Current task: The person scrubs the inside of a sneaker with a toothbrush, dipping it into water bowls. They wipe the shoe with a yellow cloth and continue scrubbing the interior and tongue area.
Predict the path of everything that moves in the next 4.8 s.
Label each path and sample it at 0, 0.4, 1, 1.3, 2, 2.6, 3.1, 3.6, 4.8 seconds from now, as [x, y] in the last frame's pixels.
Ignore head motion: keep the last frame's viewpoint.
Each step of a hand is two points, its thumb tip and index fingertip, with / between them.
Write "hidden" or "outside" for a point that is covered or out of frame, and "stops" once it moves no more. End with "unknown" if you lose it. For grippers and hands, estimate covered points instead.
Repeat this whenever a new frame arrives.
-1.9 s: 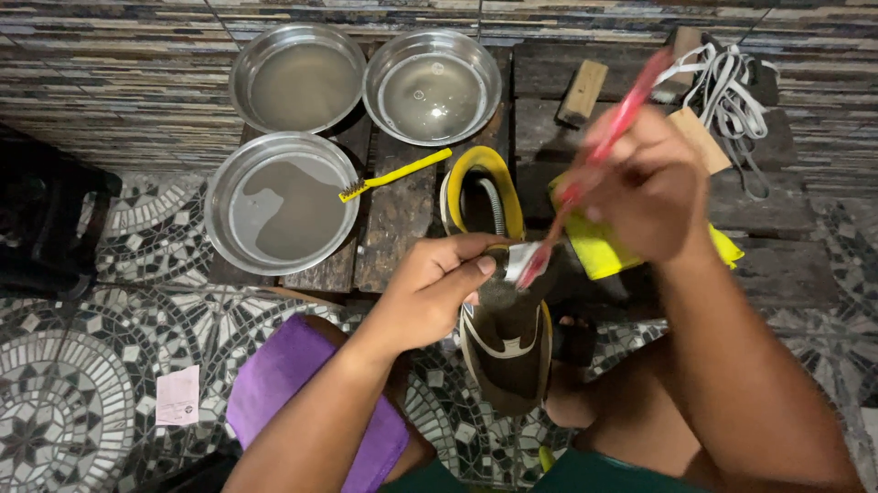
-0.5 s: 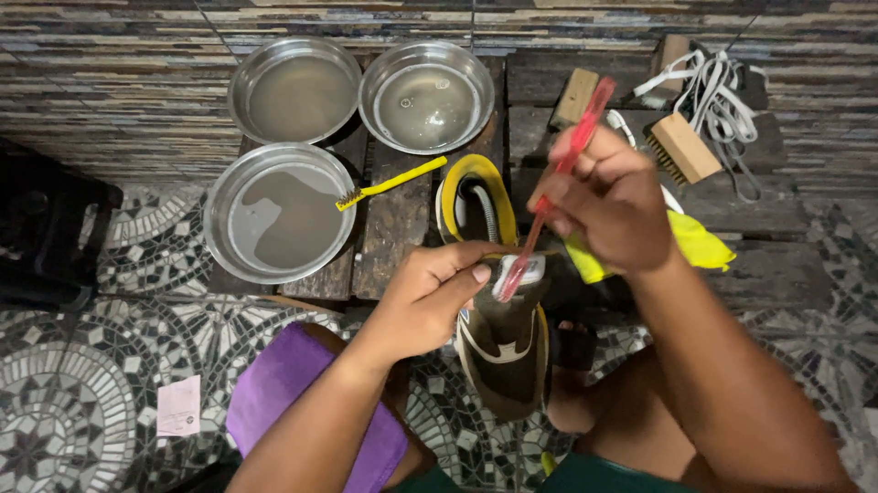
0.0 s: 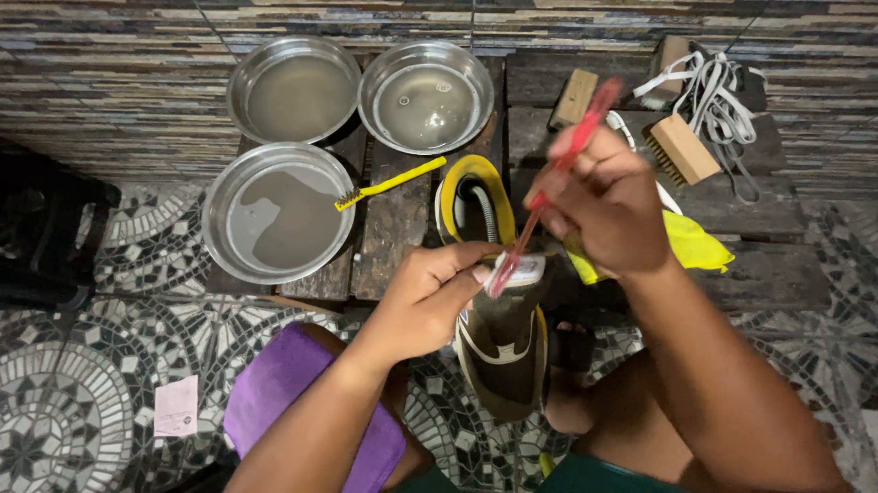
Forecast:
red toothbrush: [553, 188] [554, 191] [552, 192] [550, 193] [584, 176] [567, 188] [579, 174] [592, 177] [567, 197]
left hand: [489, 270]/[512, 257] [490, 268]/[514, 253] [489, 261]/[521, 246] [487, 264]/[516, 245] [482, 267]/[510, 248] [485, 262]/[520, 249] [480, 266]/[502, 245] [478, 264]/[500, 245] [487, 254]/[505, 237]
right hand: [552, 173]/[560, 157] [547, 184]/[551, 165] [545, 179]/[549, 158] [548, 177]/[552, 156] [578, 165]/[585, 144] [561, 184]/[568, 163] [574, 166]/[583, 148] [589, 172]/[594, 153] [543, 202]/[557, 180]

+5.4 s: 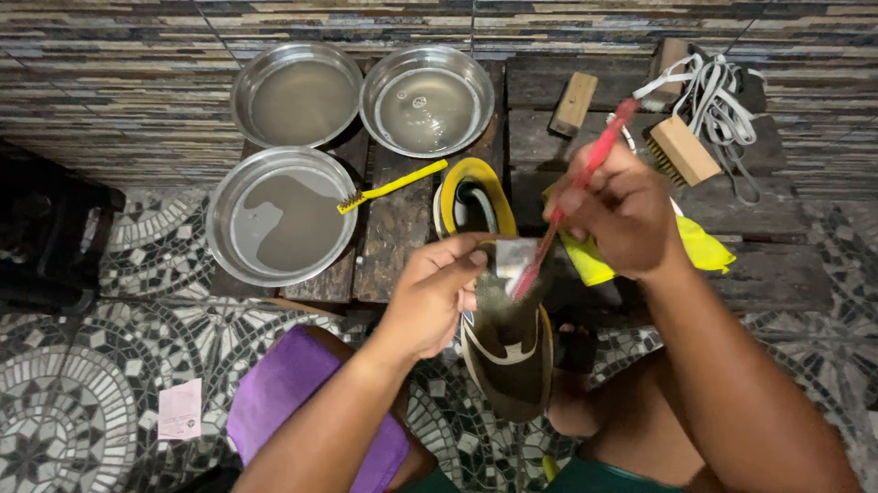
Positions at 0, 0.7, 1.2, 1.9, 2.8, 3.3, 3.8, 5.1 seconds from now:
red toothbrush: [572, 199] [597, 168] [575, 201] [604, 167] [594, 162] [600, 155] [570, 193] [575, 199]
left hand: [484, 254]/[502, 234] [483, 252]/[503, 231] [489, 249]/[511, 225] [491, 254]/[522, 232] [488, 263]/[513, 245] [490, 261]/[516, 242] stops
right hand: [553, 196]/[568, 187] [594, 157]/[605, 140] [555, 196]/[569, 188] [597, 155]/[607, 146] [594, 150]/[602, 132] [596, 145]/[610, 125] [553, 192]/[568, 171] [558, 202]/[568, 182]

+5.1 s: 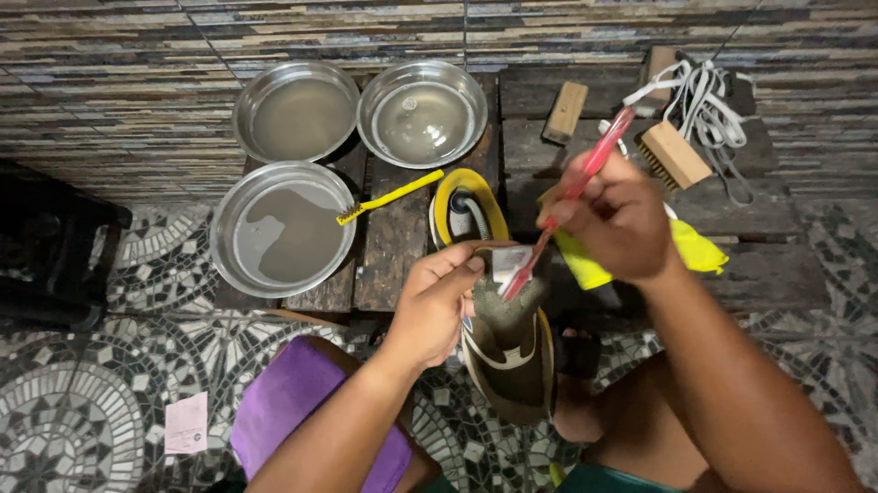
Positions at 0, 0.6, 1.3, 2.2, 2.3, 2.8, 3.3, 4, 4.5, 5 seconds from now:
red toothbrush: [567, 204] [571, 195] [554, 203] [572, 199] [574, 199] [578, 188] [574, 182] [564, 175] [571, 168] [574, 164]
right hand: [550, 207]/[560, 188] [553, 185]/[566, 174] [539, 200]/[547, 179] [555, 193]/[568, 190] [549, 192]/[561, 180] [568, 176]/[575, 159] [573, 166]/[580, 148] [560, 164]/[568, 148] [568, 156]/[576, 136] [575, 150]/[584, 133]

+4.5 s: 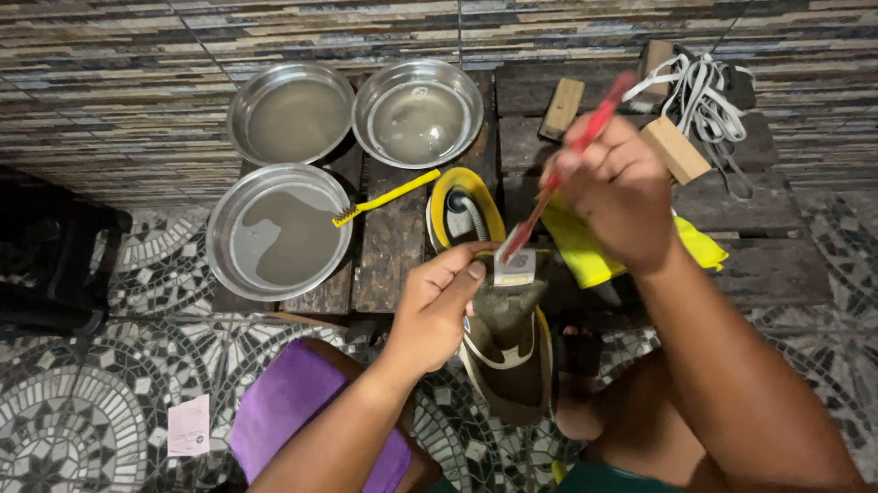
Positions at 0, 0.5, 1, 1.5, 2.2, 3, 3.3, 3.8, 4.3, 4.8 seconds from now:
red toothbrush: [565, 167] [569, 164] [574, 175] [581, 182] [570, 198] [563, 200] [559, 199] [555, 195] [570, 186] [535, 180]
left hand: [477, 263]/[503, 247] [478, 264]/[506, 245] [480, 260]/[508, 245] [480, 256]/[504, 234] [482, 257]/[501, 235] [484, 263]/[510, 246] [491, 266]/[517, 254] [488, 261]/[514, 251] [481, 268]/[511, 264] [484, 269]/[502, 257]
right hand: [562, 155]/[570, 135] [569, 149]/[578, 132] [576, 164]/[571, 142] [592, 152]/[608, 133] [560, 193]/[576, 185] [545, 200]/[558, 181] [533, 207]/[544, 216] [532, 194]/[543, 178] [551, 191]/[552, 199] [523, 206]/[521, 193]

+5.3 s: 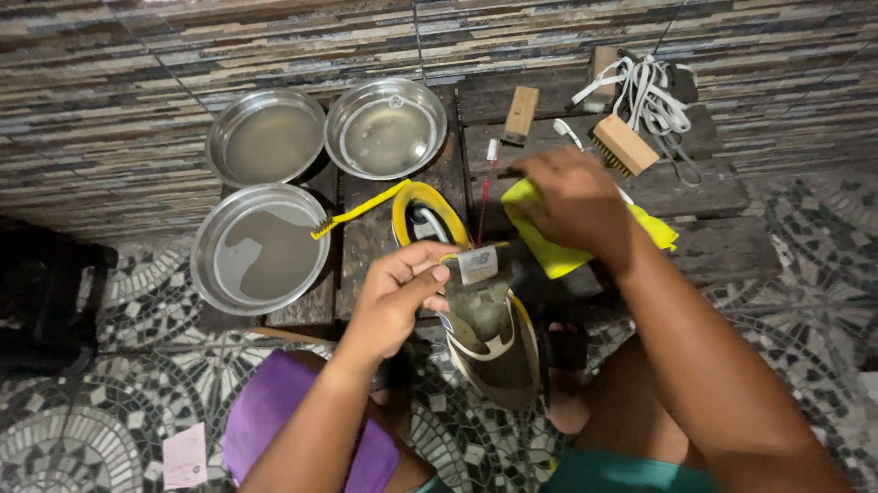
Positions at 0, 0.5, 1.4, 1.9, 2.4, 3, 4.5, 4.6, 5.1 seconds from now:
yellow cloth: [579, 227] [578, 209] [482, 283] [482, 269] [473, 278] [465, 260] [487, 268] [485, 264] [479, 265]
left hand: [448, 266]/[465, 249] [448, 266]/[458, 248] [471, 257]/[476, 255] [460, 263]/[464, 253] [462, 271]/[461, 266] [415, 272]/[446, 281] [441, 273]/[461, 275] stops
right hand: [515, 205]/[514, 167] [591, 183]/[595, 173] [493, 277]/[516, 250] [450, 254]/[473, 237] [453, 236]/[478, 265] [441, 290]/[464, 237] [467, 263]/[479, 249] [472, 241]/[480, 252] [458, 260]/[467, 254]

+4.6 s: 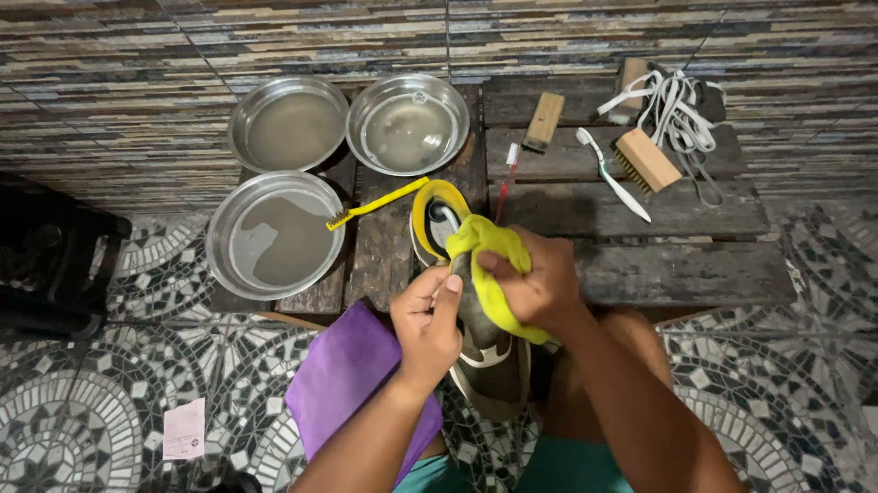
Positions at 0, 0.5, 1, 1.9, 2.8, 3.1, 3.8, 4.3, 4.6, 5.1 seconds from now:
red toothbrush: [505, 189] [505, 189] [505, 189] [505, 189] [506, 187] [500, 186] [441, 135] [443, 124] [449, 108] [461, 112]
yellow cloth: [497, 273] [491, 274] [516, 273] [493, 273] [625, 237] stops
left hand: [454, 277]/[473, 283] [455, 281]/[476, 283] [451, 279]/[472, 278] [441, 278]/[461, 278] [442, 202]/[425, 172] [433, 195]/[423, 180] [413, 177]/[413, 168] [428, 179]/[426, 174] stops
right hand: [485, 250]/[493, 261] [470, 267]/[479, 262] [513, 264]/[507, 232] [481, 257]/[489, 260] [496, 204]/[517, 200] [501, 207]/[520, 218] [452, 134]/[459, 128] [462, 126]/[467, 124] [466, 122]/[471, 121] [479, 131]/[476, 128]

